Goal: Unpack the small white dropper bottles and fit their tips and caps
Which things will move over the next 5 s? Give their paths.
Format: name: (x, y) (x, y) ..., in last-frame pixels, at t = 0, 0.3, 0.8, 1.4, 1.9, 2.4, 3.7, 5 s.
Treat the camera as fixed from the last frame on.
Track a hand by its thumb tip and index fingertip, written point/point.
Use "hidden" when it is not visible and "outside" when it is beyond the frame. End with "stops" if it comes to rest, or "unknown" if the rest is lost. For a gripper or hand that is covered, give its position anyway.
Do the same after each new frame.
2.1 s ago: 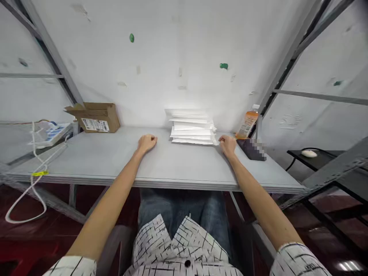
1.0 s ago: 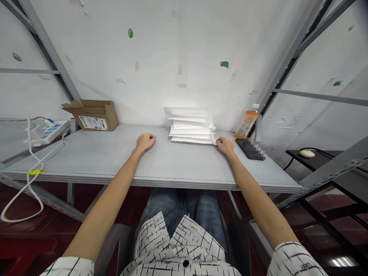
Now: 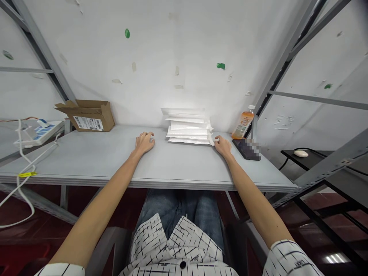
white padded envelope: (183, 111) (183, 111) (183, 111) (183, 111) (186, 111) (185, 113) (179, 154) (174, 150)
left hand: (153, 140)/(154, 136) (155, 140)/(154, 140) (155, 140)/(155, 139) (155, 129)/(156, 126) (169, 114)/(173, 107) (174, 118)/(172, 117) (166, 159)/(167, 147) (179, 155)/(177, 145)
right hand: (217, 142)/(215, 138) (217, 141)/(215, 140) (216, 141)/(215, 139) (216, 141)/(214, 142) (216, 142)/(214, 142) (217, 142)/(214, 143) (215, 141)/(212, 143) (195, 153)/(195, 153)

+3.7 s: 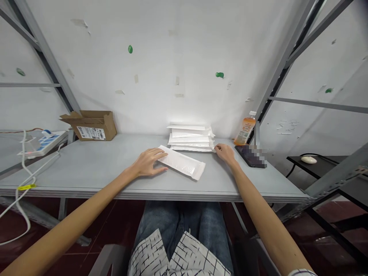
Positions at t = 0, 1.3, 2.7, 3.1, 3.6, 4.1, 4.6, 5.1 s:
white padded envelope: (181, 163) (176, 158) (175, 157) (175, 154) (178, 146) (174, 143) (171, 141) (172, 135)
left hand: (167, 168)/(169, 156) (180, 163)/(178, 154) (177, 165)/(174, 153) (178, 161)/(174, 150) (184, 155)/(181, 143) (181, 152)/(177, 141) (177, 150)/(177, 139) (180, 145)/(179, 134)
right hand: (217, 148)/(214, 150) (197, 161)/(197, 161) (199, 158)/(197, 158) (199, 156)/(197, 156) (202, 154)/(200, 155) (201, 152)/(198, 155) (198, 160)/(197, 158) (205, 157)/(205, 158)

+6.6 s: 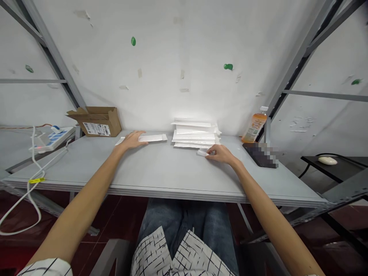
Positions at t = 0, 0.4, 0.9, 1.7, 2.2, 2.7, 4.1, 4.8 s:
white padded envelope: (143, 139) (147, 136) (153, 133) stops
small white dropper bottle: (202, 153) (201, 153) (201, 153) (200, 149) (205, 151) (196, 152) (195, 148) (148, 143)
small white dropper bottle: hidden hidden hidden (214, 149) (217, 150) (210, 151) (199, 148) (153, 143)
left hand: (147, 142)/(145, 132) (151, 141)/(157, 138) (158, 140)/(160, 136) (199, 149)/(199, 148) (198, 152)/(201, 153) (191, 154)/(194, 152) (202, 155)/(195, 154) (156, 146)/(151, 146)
right hand: (206, 156)/(206, 156) (206, 156)/(206, 156) (206, 156)/(206, 156) (211, 144)/(213, 146) (214, 140)/(216, 142) (210, 147)/(213, 145) (199, 155)/(198, 144) (202, 154)/(201, 144)

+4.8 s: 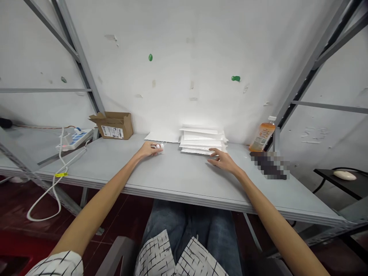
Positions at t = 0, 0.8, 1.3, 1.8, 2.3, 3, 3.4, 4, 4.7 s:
white padded envelope: (199, 130) (199, 130) (199, 130) (199, 130) (199, 130) (197, 129) (201, 116) (203, 137) (200, 138)
left hand: (165, 150)/(160, 150) (162, 152)/(159, 149) (164, 153)/(160, 151) (167, 155)/(160, 153) (166, 156)/(163, 154) (151, 134)/(152, 141) (150, 132)/(151, 137) (201, 151)/(200, 144) (195, 147)/(193, 144)
right hand: (209, 160)/(208, 151) (208, 160)/(207, 157) (208, 160)/(207, 157) (208, 160)/(207, 157) (208, 160)/(207, 158) (213, 129)/(212, 122) (215, 123)/(214, 120) (214, 139)/(213, 138) (221, 149)/(216, 147)

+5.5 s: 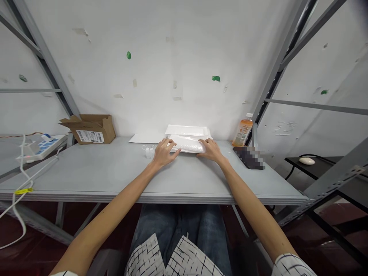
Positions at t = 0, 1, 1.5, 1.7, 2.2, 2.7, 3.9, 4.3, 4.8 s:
white padded envelope: (185, 143) (187, 143) (181, 140) (181, 140) (175, 139) (171, 137) (147, 138) stops
left hand: (179, 149)/(177, 146) (183, 149)/(185, 140) (178, 145)/(179, 140) (176, 142)/(179, 138) (169, 139)/(173, 137) (168, 139)/(170, 136) (142, 141)/(141, 142) (139, 139)/(138, 135) (182, 151)/(185, 147)
right hand: (198, 155)/(198, 141) (194, 149)/(196, 138) (203, 149)/(201, 152) (203, 150)/(200, 152) (199, 153)/(197, 152) (196, 158)/(196, 154) (196, 159)/(196, 153) (195, 160)/(196, 152) (190, 158)/(193, 157)

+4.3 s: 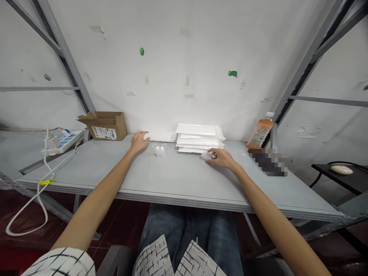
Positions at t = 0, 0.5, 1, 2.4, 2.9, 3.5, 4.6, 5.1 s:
small white dropper bottle: (205, 156) (200, 156) (200, 160) (148, 150) (153, 151) stops
small white dropper bottle: (210, 156) (206, 156) (208, 161) (183, 154) (168, 151) stops
left hand: (149, 137)/(148, 132) (194, 151)/(196, 147) (201, 163)/(203, 160) (151, 155)/(149, 150) (157, 157)/(156, 150) (156, 158)/(157, 145) (192, 153)/(193, 155) (186, 149)/(188, 151)
right hand: (207, 161)/(207, 153) (202, 158)/(204, 158) (203, 149)/(207, 158) (187, 158)/(188, 159) (169, 155)/(168, 154) (166, 157)/(166, 153) (217, 139)/(211, 133) (219, 134)/(216, 132)

